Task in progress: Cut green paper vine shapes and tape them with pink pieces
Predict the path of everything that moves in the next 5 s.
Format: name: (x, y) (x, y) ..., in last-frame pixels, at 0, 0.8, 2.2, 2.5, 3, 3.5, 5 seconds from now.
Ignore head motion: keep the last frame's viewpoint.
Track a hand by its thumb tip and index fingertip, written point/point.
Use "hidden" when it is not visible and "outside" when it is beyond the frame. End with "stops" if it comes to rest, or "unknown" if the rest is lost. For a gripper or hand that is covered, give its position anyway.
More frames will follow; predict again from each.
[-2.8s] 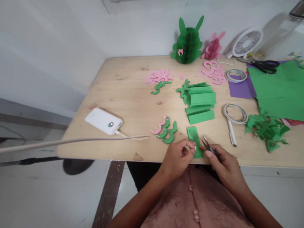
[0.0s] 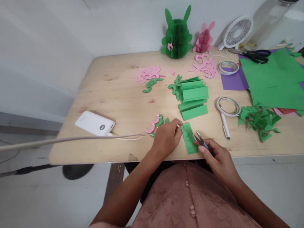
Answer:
small blue-handled thread snips: (202, 142) (202, 141) (202, 141) (202, 141) (204, 142) (209, 130) (204, 127)
small white tape piece: (179, 126) hidden (184, 129) (184, 129) (187, 128) (186, 128) (189, 131)
left hand: (179, 129)/(183, 127) (185, 144)/(189, 138) (182, 143)/(186, 140) (182, 141)/(185, 139) (185, 145)/(189, 142) (188, 146)/(190, 145) (189, 137)/(189, 135)
right hand: (200, 147)/(198, 150) (199, 146)/(198, 149) (199, 147)/(198, 149) (199, 146)/(197, 149) (201, 146)/(198, 148) (200, 134)/(200, 132) (193, 135)/(195, 129)

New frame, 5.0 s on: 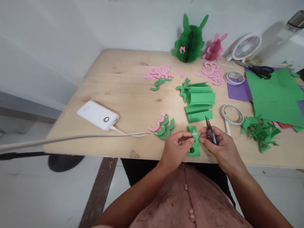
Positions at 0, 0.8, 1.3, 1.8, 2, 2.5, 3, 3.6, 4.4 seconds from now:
small blue-handled thread snips: (210, 132) (208, 135) (206, 135) (205, 134) (205, 135) (205, 136) (205, 134) stops
green wavy paper vine cutout: (194, 143) (193, 148) stops
left hand: (196, 139)/(194, 138) (196, 143)/(192, 143) stops

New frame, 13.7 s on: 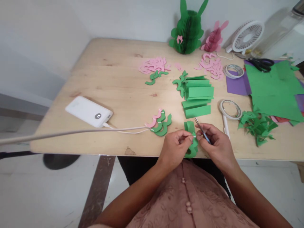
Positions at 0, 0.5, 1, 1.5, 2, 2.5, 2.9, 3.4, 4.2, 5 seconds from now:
small blue-handled thread snips: (203, 132) (202, 133) (202, 133) (204, 131) (204, 131) (202, 130) (201, 127) (197, 127) (204, 139) (203, 142)
green wavy paper vine cutout: (193, 146) (193, 147) (193, 148) (193, 147) (193, 146) (192, 146) (192, 142) (193, 141) (193, 140) (193, 142)
small white tape piece: (194, 136) (194, 136) (194, 136) (194, 136) (195, 136) (192, 134) (192, 130) stops
left hand: (193, 137)/(194, 142) (193, 138)/(196, 142) (193, 138)/(195, 141) (193, 137)/(194, 142) (194, 137)/(194, 141) (192, 137)/(193, 136) (187, 143)/(190, 137) (191, 152)/(193, 148) (188, 152)/(192, 149) (187, 150)/(193, 148)
right hand: (197, 136)/(196, 129) (197, 138)/(195, 129) (197, 137)/(195, 129) (196, 136)/(197, 129) (195, 136)/(197, 128) (194, 134)/(196, 126) (194, 131)/(195, 123) (193, 130)/(193, 123) (201, 143)/(197, 138) (204, 144)/(197, 152)

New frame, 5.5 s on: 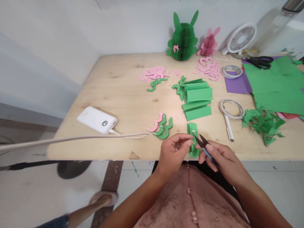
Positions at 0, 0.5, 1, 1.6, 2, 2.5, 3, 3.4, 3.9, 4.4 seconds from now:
left hand: (193, 142)/(194, 139) (194, 141)/(193, 143) (195, 141)/(193, 144) (196, 143)/(194, 146) (195, 145)/(196, 149) (195, 146)/(196, 150) (196, 147)/(196, 149) (194, 146)/(194, 149) (192, 157)/(197, 161) (193, 160)/(197, 163)
right hand: (204, 145)/(196, 153) (203, 148)/(195, 154) (203, 150)/(195, 155) (200, 147)/(198, 144) (197, 145)/(197, 149) (199, 145)/(199, 150) (199, 145)/(200, 150) (200, 145)/(200, 149) (204, 146)/(201, 146) (203, 145)/(200, 143)

